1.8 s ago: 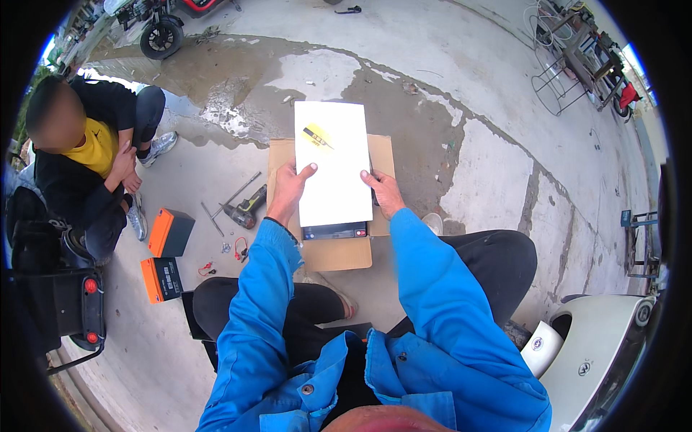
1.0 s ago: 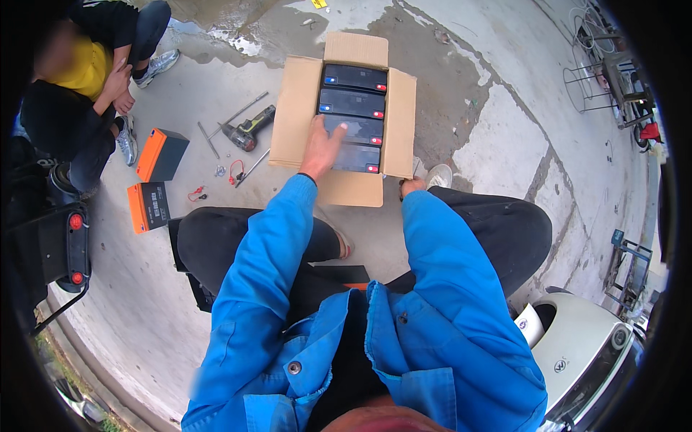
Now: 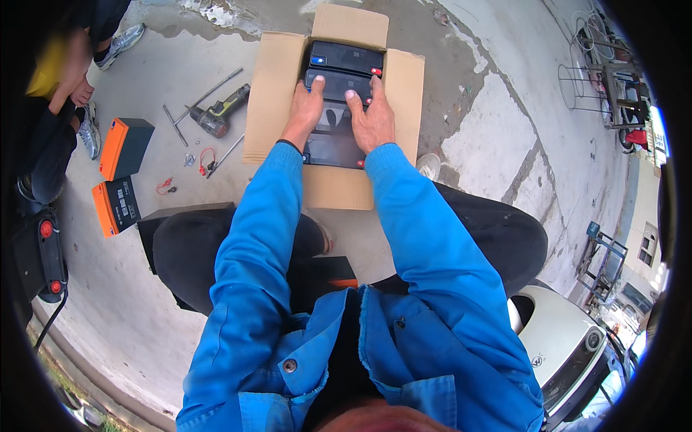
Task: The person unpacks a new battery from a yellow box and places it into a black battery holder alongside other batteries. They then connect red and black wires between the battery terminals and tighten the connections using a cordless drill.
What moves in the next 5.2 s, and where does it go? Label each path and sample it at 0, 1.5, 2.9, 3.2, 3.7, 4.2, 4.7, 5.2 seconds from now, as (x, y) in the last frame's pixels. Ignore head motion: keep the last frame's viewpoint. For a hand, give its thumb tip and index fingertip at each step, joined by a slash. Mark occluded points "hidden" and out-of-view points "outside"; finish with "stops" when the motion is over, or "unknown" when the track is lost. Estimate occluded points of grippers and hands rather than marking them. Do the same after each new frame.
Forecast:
green battery with black top: (338, 86) (343, 94) (350, 127) (349, 123) (344, 124) (338, 113) (335, 111) (346, 108)
left hand: (320, 78)/(302, 83) (326, 57)/(322, 77) (329, 167)/(324, 110) (314, 158)/(322, 105) (309, 153)/(323, 93) (318, 121)/(315, 68) (355, 150)/(330, 115) (316, 108)/(296, 133)
right hand: (352, 91)/(377, 81) (369, 68)/(358, 81) (371, 102)/(371, 96) (368, 94)/(370, 88) (356, 103)/(373, 80) (350, 121)/(361, 68) (346, 104)/(349, 60) (349, 98)/(360, 67)

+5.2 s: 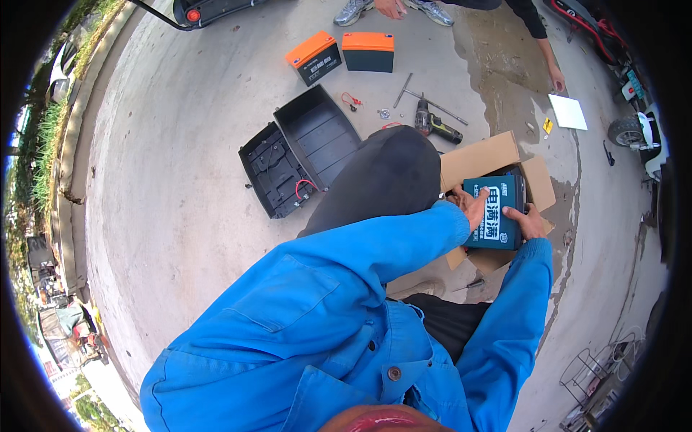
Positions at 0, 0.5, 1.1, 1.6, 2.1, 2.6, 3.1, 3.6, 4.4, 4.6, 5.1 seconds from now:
yellow cardboard box: (495, 200) (495, 200) (495, 200) (495, 200) (495, 200) (495, 200) (495, 200) (495, 200) (489, 212) stops
green battery with black top: (494, 212) (542, 206) (347, 131) (330, 159) (341, 165) (349, 167) (360, 153) stops
left hand: (488, 192)/(457, 188) (522, 158)/(499, 164) (346, 80)/(351, 94) (347, 120)/(349, 140) (350, 131)/(346, 153) (351, 183)/(339, 151) (350, 175)/(337, 148) (347, 164)/(338, 146) (447, 225)/(463, 217) (443, 225)/(460, 219) (438, 222)/(458, 216)
right hand: (505, 209)/(519, 205) (535, 214)/(571, 208) (330, 121)/(364, 116) (326, 148)/(347, 162) (336, 165)/(348, 168) (360, 154)/(363, 178) (339, 113)/(364, 117) (547, 167)/(560, 171) (550, 187)/(565, 199) (543, 193)/(554, 199) (526, 216)/(531, 208)

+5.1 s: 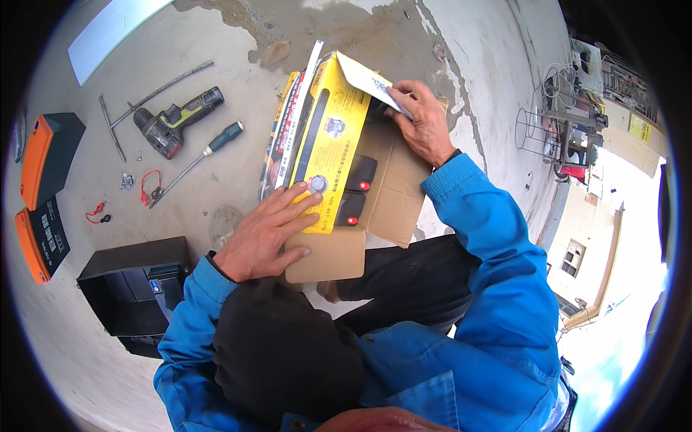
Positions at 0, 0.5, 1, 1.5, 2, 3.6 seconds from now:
yellow cardboard box: (344, 157) (344, 162) (346, 166) (347, 154) (343, 173) (328, 161)
left hand: (303, 252)/(316, 218) (297, 248)/(309, 219) (295, 286)/(313, 219) (303, 207)/(295, 197) (310, 206)/(308, 184) (323, 236)/(332, 212)
right hand: (393, 112)/(393, 94) (371, 165)/(375, 131) (411, 122)/(411, 101) (407, 128)/(410, 99) (410, 137)/(397, 110) (369, 136)/(361, 107)

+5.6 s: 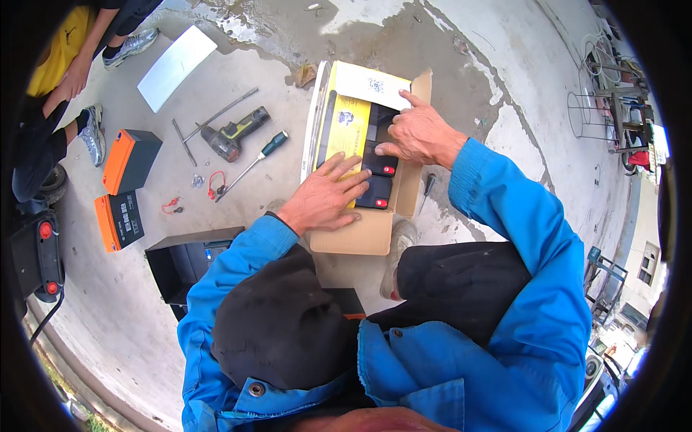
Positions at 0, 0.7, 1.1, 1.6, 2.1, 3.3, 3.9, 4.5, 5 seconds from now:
yellow cardboard box: (362, 151) (359, 150) (345, 133) stops
green battery with black top: (376, 161) (376, 161) (353, 158) (355, 150) (359, 144) (307, 161) (174, 294) (174, 305) (193, 287)
left hand: (355, 214)/(360, 188) (316, 173)/(298, 130) (356, 179)/(357, 135) (343, 155)/(350, 131) (345, 157)/(349, 124) (306, 177)/(290, 128) (216, 275)/(170, 260) (205, 305)/(175, 300) (222, 291)/(199, 284)
right hand: (398, 153)/(406, 139) (380, 99)/(384, 61) (353, 181)/(361, 126) (375, 170)/(367, 128) (409, 157)/(374, 108) (372, 163)/(334, 106) (219, 213)/(173, 232) (192, 255)/(172, 273) (200, 251)/(183, 261)

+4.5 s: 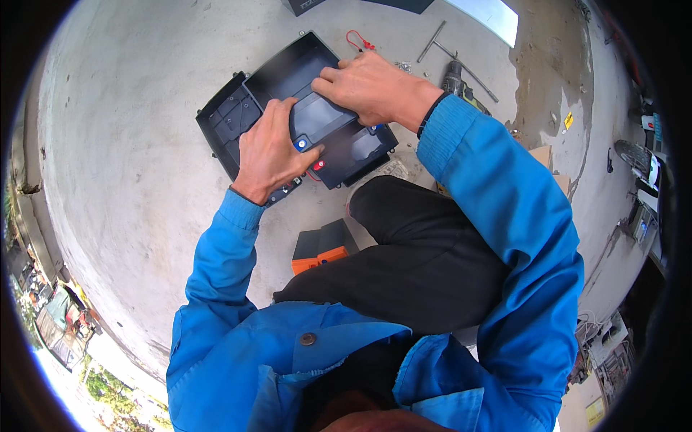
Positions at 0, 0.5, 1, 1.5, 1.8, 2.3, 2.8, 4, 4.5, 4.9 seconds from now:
green battery with black top: (321, 117) (327, 125) (333, 119) (322, 112) (328, 115) (335, 123) stops
green battery with black top: (521, 197) (521, 197) (521, 197) (523, 189) (520, 189) (517, 193) (520, 194) (498, 155) (277, 89) (282, 88)
left hand: (314, 148)/(294, 105) (323, 153)/(301, 116) (338, 116)/(316, 100) (323, 109)/(299, 93) (330, 113)/(306, 98) (340, 116)/(315, 100) (337, 117)/(313, 102) (311, 119)/(284, 105) (302, 124)/(271, 116) (297, 127)/(273, 114)
right hand: (365, 105)/(326, 85) (359, 108)/(332, 89) (527, 172)/(536, 160) (502, 193)/(537, 191) (510, 193)/(539, 192) (509, 199)/(528, 194) (511, 201)/(530, 193) (536, 192)/(529, 129) (329, 81)/(284, 49) (313, 77)/(279, 63)

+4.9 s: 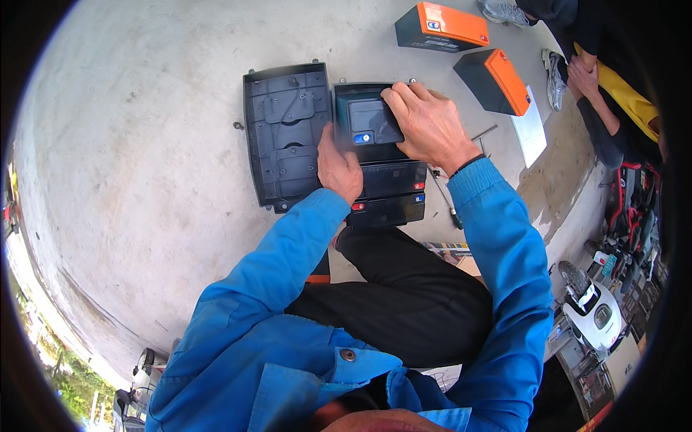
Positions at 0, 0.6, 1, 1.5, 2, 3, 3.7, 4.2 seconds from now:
yellow cardboard box: (456, 259) (456, 259) (456, 259) (456, 259) (456, 259) (494, 321) (471, 306) (459, 308)
green battery with black top: (373, 121) (383, 101) stops
green battery with black top: (440, 292) (440, 292) (440, 292) (444, 280) (460, 301) (492, 349) (458, 315) (459, 299)
left hand: (345, 151)/(328, 124) (345, 149)/(327, 122) (334, 129)/(315, 108) (318, 115)/(302, 97) (328, 129)/(310, 108) (445, 248)/(456, 215) (470, 261)/(462, 236) (458, 287)/(484, 278)
right hand: (403, 129)/(390, 99) (435, 115)/(441, 74) (486, 299)/(494, 295) (433, 270)/(453, 266) (437, 274)/(461, 267) (477, 334)/(501, 336) (442, 315)/(465, 308) (443, 301)/(467, 294)

